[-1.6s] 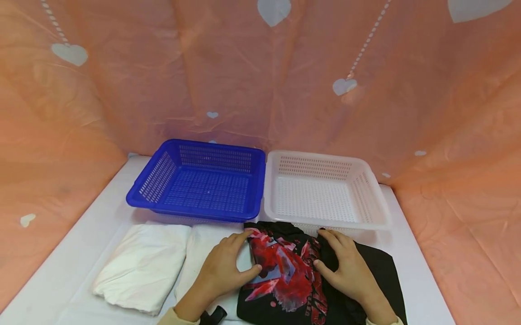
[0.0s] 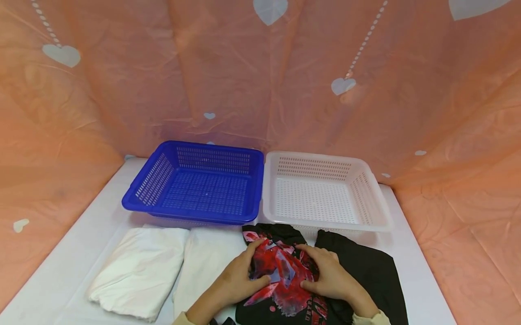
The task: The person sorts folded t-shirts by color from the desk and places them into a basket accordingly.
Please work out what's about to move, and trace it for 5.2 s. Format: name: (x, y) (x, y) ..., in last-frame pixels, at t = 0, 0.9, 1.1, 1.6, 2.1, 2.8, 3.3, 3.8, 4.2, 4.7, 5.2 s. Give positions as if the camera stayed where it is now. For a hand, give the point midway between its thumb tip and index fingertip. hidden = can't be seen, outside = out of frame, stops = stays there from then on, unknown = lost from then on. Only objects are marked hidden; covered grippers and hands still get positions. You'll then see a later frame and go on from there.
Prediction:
black t-shirt with red print: (282, 276) (280, 278) (280, 278) (285, 275) (296, 251) (313, 183) (313, 174) (310, 189) (310, 192) stops
left hand: (265, 258) (265, 261) (266, 262) (267, 262) (275, 238) (291, 179) (297, 166) (293, 180) (294, 182) (293, 181) (294, 186)
right hand: (294, 265) (290, 268) (291, 269) (299, 266) (313, 242) (333, 182) (331, 171) (322, 184) (322, 186) stops

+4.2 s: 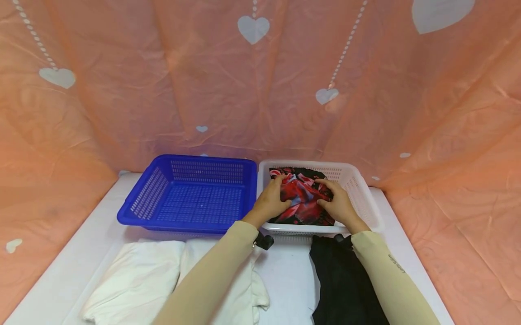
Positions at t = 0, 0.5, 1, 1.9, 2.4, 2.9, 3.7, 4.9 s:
plain black t-shirt: (350, 285) (350, 285) (350, 285) (350, 285) (350, 285) (350, 285) (350, 285) (345, 275)
left hand: (286, 188) (286, 187) (287, 192) (286, 195) (287, 190) (319, 230) (323, 263) (327, 271)
right hand: (314, 190) (315, 190) (316, 194) (315, 202) (326, 192) (354, 231) (378, 263) (362, 273)

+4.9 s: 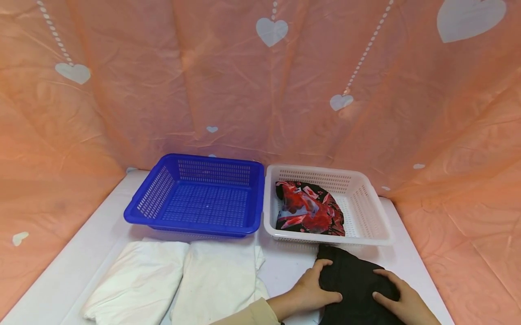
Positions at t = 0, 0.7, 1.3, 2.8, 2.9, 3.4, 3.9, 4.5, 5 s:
plain black t-shirt: (358, 290) (350, 289) (352, 288) (342, 239) (340, 233) (335, 199) (327, 192) (324, 190) (315, 196)
left hand: (334, 281) (337, 287) (343, 292) (328, 238) (326, 232) (317, 200) (310, 189) (307, 187) (299, 192)
right hand: (369, 284) (354, 283) (355, 285) (359, 238) (359, 232) (355, 201) (345, 189) (339, 189) (327, 193)

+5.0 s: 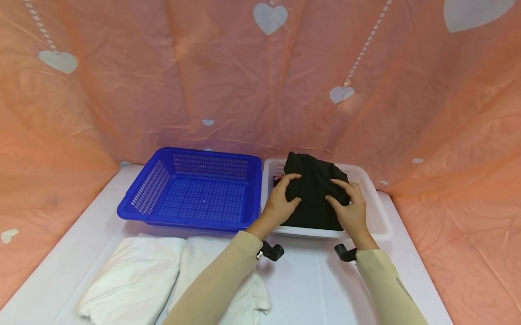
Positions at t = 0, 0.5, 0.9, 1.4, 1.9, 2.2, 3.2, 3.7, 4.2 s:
left hand: (298, 187) (295, 185) (293, 187) (293, 190) (291, 185) (293, 184) (261, 230) (216, 248) (191, 261)
right hand: (326, 188) (322, 186) (323, 186) (321, 193) (322, 191) (324, 190) (295, 234) (274, 251) (262, 263)

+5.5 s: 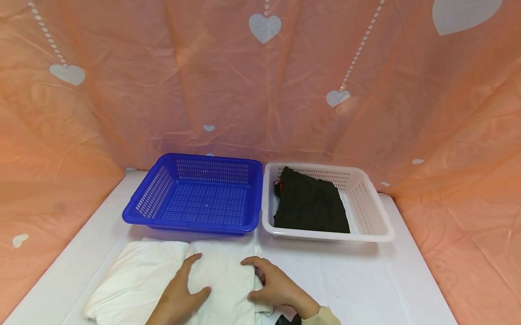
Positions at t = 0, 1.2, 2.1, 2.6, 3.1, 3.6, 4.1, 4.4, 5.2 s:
folded white t-shirt: (225, 285) (225, 279) (223, 254) (216, 231) (208, 204) (206, 183) (206, 173) (206, 179) (210, 189)
left hand: (202, 272) (208, 270) (198, 250) (188, 229) (180, 210) (180, 188) (180, 175) (180, 177) (186, 186)
right hand: (242, 282) (241, 283) (243, 257) (243, 233) (240, 209) (237, 190) (232, 181) (227, 185) (226, 192)

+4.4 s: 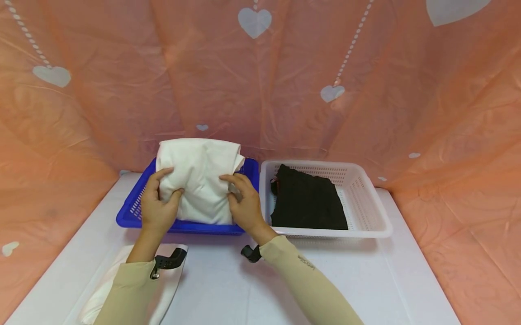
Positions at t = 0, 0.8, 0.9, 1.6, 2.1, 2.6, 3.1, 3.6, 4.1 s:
folded white t-shirt: (200, 181) (205, 190) (205, 191) (206, 195) (204, 199) (205, 202) stops
left hand: (174, 179) (181, 187) (181, 188) (183, 190) (182, 192) (184, 197) (183, 198) (183, 197) (179, 189)
right hand: (222, 186) (222, 193) (221, 194) (220, 198) (219, 199) (220, 201) (220, 204) (221, 202) (214, 192)

